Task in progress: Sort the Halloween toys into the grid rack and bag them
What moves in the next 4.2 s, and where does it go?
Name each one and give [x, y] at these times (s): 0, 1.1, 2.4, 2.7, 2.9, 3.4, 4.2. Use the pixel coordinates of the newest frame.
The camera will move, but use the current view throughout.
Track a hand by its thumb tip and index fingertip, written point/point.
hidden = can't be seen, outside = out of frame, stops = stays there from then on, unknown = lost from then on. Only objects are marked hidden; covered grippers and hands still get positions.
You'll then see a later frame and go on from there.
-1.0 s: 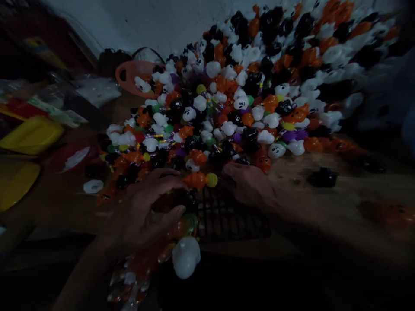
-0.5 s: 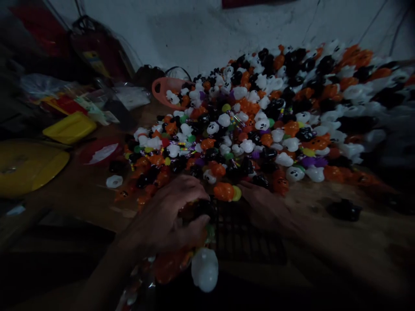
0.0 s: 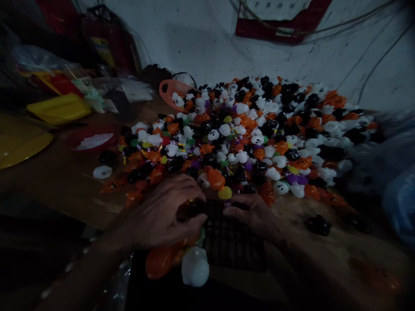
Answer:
black grid rack: [231, 242] [231, 242] [231, 242] [231, 242] [231, 242] [234, 252] [226, 249]
orange toy with yellow collar: [216, 181] [226, 180] [215, 191] [212, 194] [212, 194] [209, 196] [219, 175]
left hand: [204, 215]/[205, 206] [199, 217]/[208, 206] [188, 169]/[202, 165] [194, 189]/[206, 178] [201, 196]/[220, 184] [207, 202]/[218, 182] [183, 260]/[155, 228]
right hand: [224, 211]/[226, 214] [212, 203]/[207, 203] [214, 206]/[207, 210] [215, 208]/[203, 204] [213, 207]/[202, 203] [213, 211]/[203, 207] [221, 200]/[212, 194]

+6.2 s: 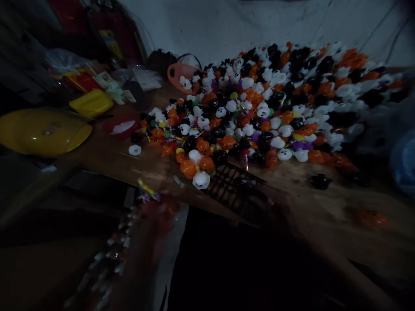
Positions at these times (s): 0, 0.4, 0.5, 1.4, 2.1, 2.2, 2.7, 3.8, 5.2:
black grid rack: [233, 189] [231, 190] [232, 189] [225, 189] stops
orange pumpkin candy-tube toy: [150, 207] [196, 222] [199, 223] [204, 213] [207, 212] [207, 214] [202, 214] hidden [179, 214]
orange pumpkin candy-tube toy: [167, 209] [214, 232] [216, 232] [216, 213] hidden hidden hidden hidden hidden
black candy-tube toy: hidden hidden hidden hidden hidden hidden hidden [195, 188] [203, 210]
left hand: [169, 200]/[171, 196] [214, 219]/[215, 213] [215, 220]/[217, 214] [218, 208]/[210, 190] [221, 206]/[225, 209] [223, 208]/[226, 209] [215, 209]/[216, 210] unknown
right hand: [257, 197]/[250, 188] [251, 198]/[244, 192] [251, 195]/[245, 191] [222, 184]/[209, 179] [210, 187]/[202, 182] [210, 188]/[200, 182] [203, 186]/[199, 180] [267, 174]/[260, 170] [224, 218]/[224, 214]

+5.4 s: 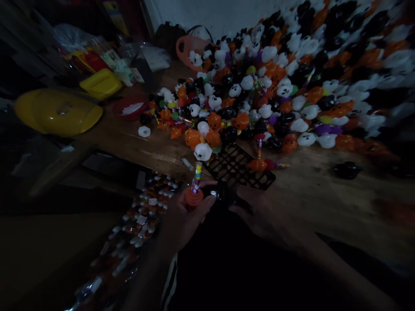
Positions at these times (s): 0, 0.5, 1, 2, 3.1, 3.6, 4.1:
orange pumpkin candy-tube toy: [194, 195] [190, 189] [187, 190] hidden hidden hidden hidden
orange toy with red collar: [259, 165] [259, 165] [259, 165] [243, 161] [256, 165] [253, 144] [237, 151]
black candy-tube toy: [217, 194] [232, 157] [226, 158] [216, 157] hidden hidden hidden
left hand: [214, 195]/[212, 184] [205, 185]/[208, 181] [203, 183]/[206, 181] unknown
right hand: [234, 207]/[233, 205] [222, 171]/[230, 180] [216, 172]/[218, 176] [257, 159]/[253, 166] [278, 159]/[270, 154] [253, 162]/[248, 163] [230, 159]/[227, 160]

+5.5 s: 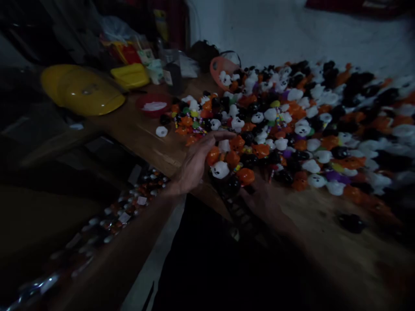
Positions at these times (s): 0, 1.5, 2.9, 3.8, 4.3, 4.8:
left hand: [216, 139]/[238, 138] [247, 179]/[246, 171] [251, 171]/[253, 166] [255, 170]/[250, 165] [255, 171]/[252, 166] [252, 169]/[251, 165]
right hand: [239, 185]/[237, 181] [277, 181]/[273, 178] [251, 175]/[245, 172] [280, 151]/[278, 152] [288, 197]/[278, 193] [277, 197]/[269, 195]

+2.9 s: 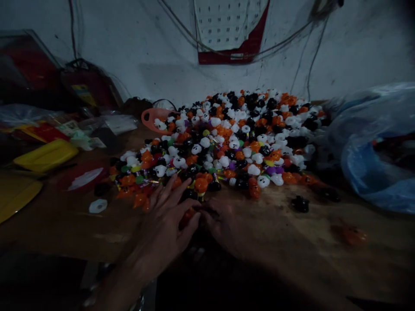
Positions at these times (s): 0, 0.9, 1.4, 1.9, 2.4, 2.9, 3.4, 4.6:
black toy with white collar: hidden hidden [224, 215] [222, 211] [224, 217] [226, 216] [217, 208] [212, 202]
left hand: [197, 214]/[200, 206] [202, 211]/[199, 204] [200, 213]/[200, 206] [198, 213]/[200, 205] [198, 210]/[201, 203] [197, 206]/[202, 203] [197, 207]/[202, 198] [195, 209]/[200, 202]
right hand: [204, 214]/[197, 215] [225, 173]/[224, 175] [246, 215]/[239, 215] [239, 219]/[234, 220] [240, 224]/[243, 225] [229, 223]/[224, 218] [206, 219]/[203, 215] [207, 217]/[206, 215]

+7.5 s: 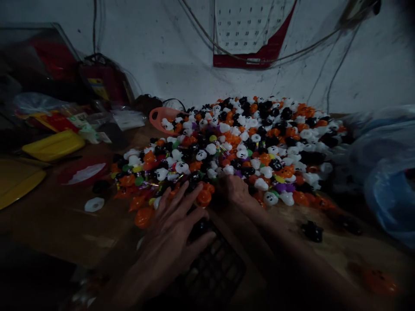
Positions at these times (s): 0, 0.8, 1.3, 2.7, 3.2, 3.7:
white ghost toy with green collar: hidden [227, 207] [231, 211] [211, 214] [211, 215] [220, 213]
left hand: [207, 230]/[206, 218] [210, 226]/[205, 215] [208, 226]/[205, 215] [204, 221]/[201, 202] [190, 229]/[194, 211] [198, 228]/[212, 218]

